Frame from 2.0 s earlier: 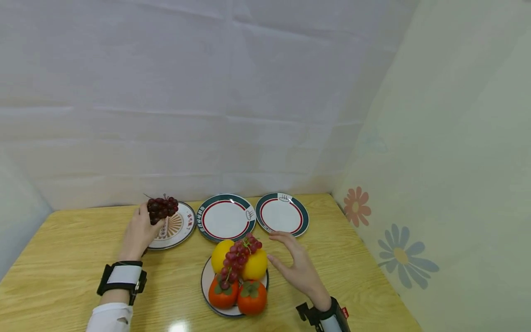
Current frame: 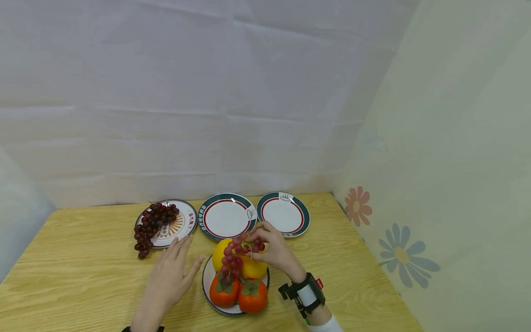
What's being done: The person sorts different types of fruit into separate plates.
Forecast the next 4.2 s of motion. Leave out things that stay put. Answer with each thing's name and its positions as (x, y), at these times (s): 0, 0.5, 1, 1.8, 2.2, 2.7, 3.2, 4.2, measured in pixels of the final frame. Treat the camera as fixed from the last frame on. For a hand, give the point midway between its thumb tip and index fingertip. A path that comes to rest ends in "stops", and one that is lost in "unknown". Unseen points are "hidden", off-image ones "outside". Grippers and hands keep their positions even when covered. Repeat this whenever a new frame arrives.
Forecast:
red grape bunch: (238, 255) (224, 260) (199, 228) (182, 226) (170, 231) stops
yellow lemon: (254, 266) (254, 266) (254, 266) (254, 266) (254, 266) (254, 263) (255, 257) (241, 219)
left hand: (202, 248) (231, 260) (199, 232) (180, 225) (192, 233) (198, 261) (200, 264) unknown
right hand: (252, 251) (232, 264) (244, 254) (265, 249) (262, 251) (254, 258) (254, 253) (244, 215)

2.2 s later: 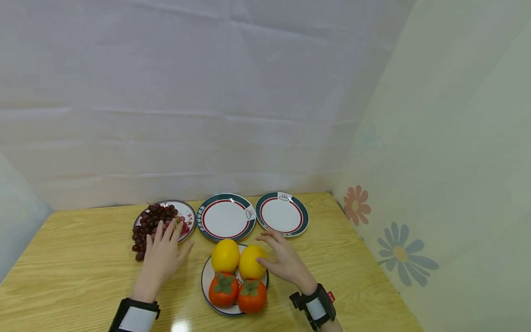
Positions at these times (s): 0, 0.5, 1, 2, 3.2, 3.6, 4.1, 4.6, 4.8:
yellow lemon: (252, 263) (252, 263) (253, 257) (240, 219) (243, 216) stops
yellow lemon: (226, 256) (226, 256) (226, 256) (226, 256) (234, 256) (223, 234) (216, 223) stops
left hand: (191, 233) (197, 262) (199, 264) unknown
right hand: (261, 251) (253, 258) (253, 253) (243, 215) (232, 259) (222, 238) (214, 227) (220, 224) (227, 230)

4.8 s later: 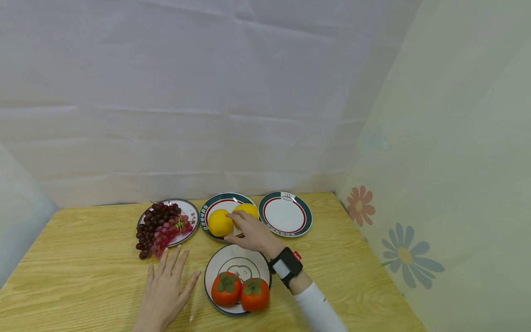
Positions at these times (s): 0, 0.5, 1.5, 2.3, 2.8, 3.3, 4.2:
orange persimmon: (255, 294) (254, 295) (292, 218) (290, 219) (296, 219) stops
orange persimmon: (227, 289) (227, 289) (227, 289) (227, 289) (226, 290) (227, 290) (273, 216)
right hand: (230, 229) (249, 282) (294, 217) (283, 215) (224, 290) (228, 292) (274, 217)

